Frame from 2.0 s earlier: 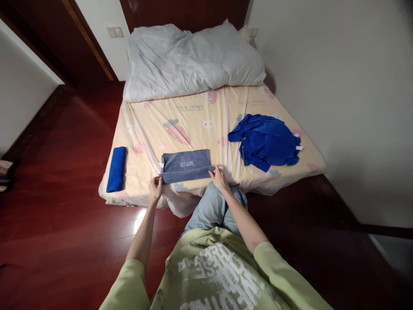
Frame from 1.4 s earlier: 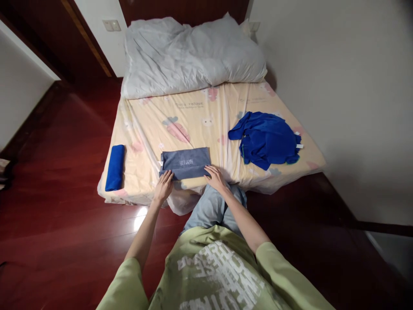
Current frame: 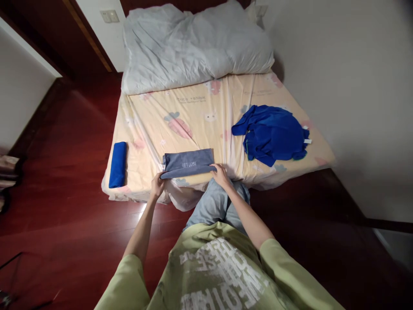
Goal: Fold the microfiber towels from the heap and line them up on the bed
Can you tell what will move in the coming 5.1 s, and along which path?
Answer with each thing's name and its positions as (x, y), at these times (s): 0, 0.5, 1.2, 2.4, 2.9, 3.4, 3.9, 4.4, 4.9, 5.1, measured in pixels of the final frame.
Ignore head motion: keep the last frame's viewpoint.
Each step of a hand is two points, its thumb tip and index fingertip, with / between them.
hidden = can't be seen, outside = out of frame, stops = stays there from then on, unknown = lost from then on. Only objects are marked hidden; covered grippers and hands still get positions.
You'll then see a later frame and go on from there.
gray-blue microfiber towel: (188, 164) (189, 166) (191, 165) (190, 164) (189, 155) stops
left hand: (165, 178)/(166, 172) (165, 172)/(163, 170) (174, 172)/(176, 166) (166, 175)/(171, 165) (166, 157)/(164, 153) (172, 159)/(173, 155) (169, 159)/(167, 157) (167, 160)/(165, 158) stops
right hand: (213, 171)/(209, 165) (212, 166)/(213, 164) (211, 170)/(208, 163) (211, 171)/(207, 161) (209, 156)/(211, 155) (209, 158)/(206, 151) (210, 156)/(213, 157) (212, 157)/(215, 160) (216, 157)/(218, 159) (216, 155)/(219, 158)

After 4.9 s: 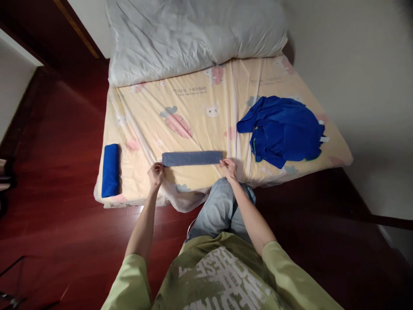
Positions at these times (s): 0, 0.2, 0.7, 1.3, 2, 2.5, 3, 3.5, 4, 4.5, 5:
gray-blue microfiber towel: (192, 158) (192, 158) (193, 156) (182, 162) (115, 171) (115, 170) (121, 173) stops
bright blue microfiber towel: hidden hidden hidden hidden hidden hidden hidden hidden hidden (291, 127) (238, 164)
left hand: (162, 165)/(163, 164) (162, 165)/(162, 164) (175, 165)/(178, 157) (165, 176)/(169, 172) (130, 195)/(132, 189) (131, 192)/(132, 187) unknown
right hand: (219, 159)/(221, 161) (220, 158)/(223, 160) (215, 164)/(210, 157) (208, 155)/(205, 153) (123, 151)/(117, 150) (139, 163)/(128, 157) (236, 221)/(231, 213) (254, 188)/(255, 182) (290, 154)/(288, 150) (316, 145)/(312, 139) (221, 202)/(223, 198)

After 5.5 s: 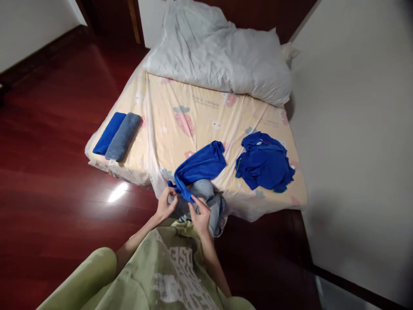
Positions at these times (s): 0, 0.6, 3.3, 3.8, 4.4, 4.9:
bright blue microfiber towel: (199, 166) (200, 170) (233, 228) (189, 179) (184, 153) (190, 156)
left hand: (177, 195)/(176, 195) (186, 202)/(194, 198) (128, 181)/(132, 177) (91, 143)/(98, 141) (68, 115)/(76, 112) (80, 107)/(83, 107)
right hand: (191, 204)/(189, 197) (189, 219)/(189, 223) unknown

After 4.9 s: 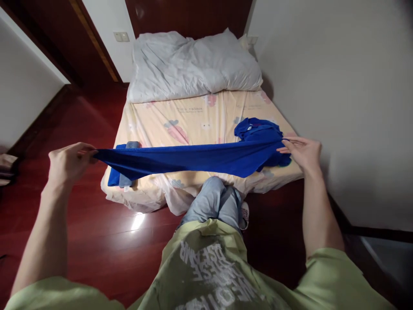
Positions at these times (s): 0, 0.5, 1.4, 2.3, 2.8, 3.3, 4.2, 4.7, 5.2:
bright blue microfiber towel: (190, 159) (189, 137) (186, 162) (185, 164) (185, 164) (185, 162) (191, 163) (191, 159) (191, 156)
left hand: (94, 151)/(96, 150) (99, 115)/(104, 113) (136, 185)/(140, 183) (172, 168)/(168, 161) (175, 168)/(170, 161) (176, 169)/(170, 161) unknown
right hand: (281, 141)/(281, 139) (263, 113)/(266, 114) (242, 172)/(240, 171) (228, 163)/(227, 157) (226, 141)/(226, 140) (231, 137)/(232, 139) (221, 145)/(224, 142) unknown

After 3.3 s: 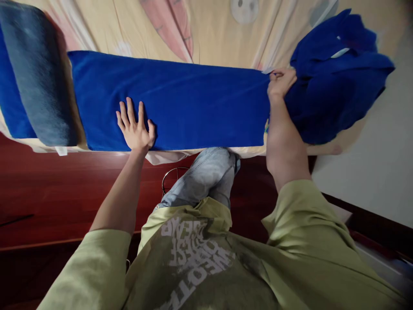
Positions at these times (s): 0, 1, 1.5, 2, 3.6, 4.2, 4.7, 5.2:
bright blue microfiber towel: (174, 103) (184, 104) (186, 98) (187, 91) (181, 102) (181, 102) (181, 102) (175, 104)
right hand: (279, 64)/(274, 70) (252, 82)/(258, 73) unknown

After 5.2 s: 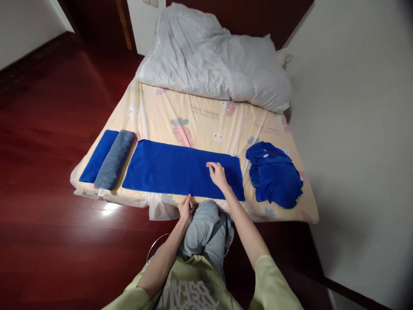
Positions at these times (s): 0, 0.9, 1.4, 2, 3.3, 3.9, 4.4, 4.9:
bright blue microfiber towel: (185, 171) (189, 170) (196, 159) (193, 138) (196, 208) (201, 125) (185, 167) (185, 169)
left hand: (191, 193)/(191, 200) (193, 195)/(193, 205) (161, 170)/(162, 172) (127, 84)/(126, 87) (143, 187)/(142, 180) (150, 97)/(148, 98) (159, 188)/(156, 191) (152, 191)/(151, 192)
right hand: (210, 165)/(205, 164) (201, 141)/(199, 141) (244, 123)/(246, 122) (293, 129)/(288, 122) (288, 221)/(281, 204) (269, 143)/(271, 135) (204, 194)/(208, 190) (208, 197)/(210, 192)

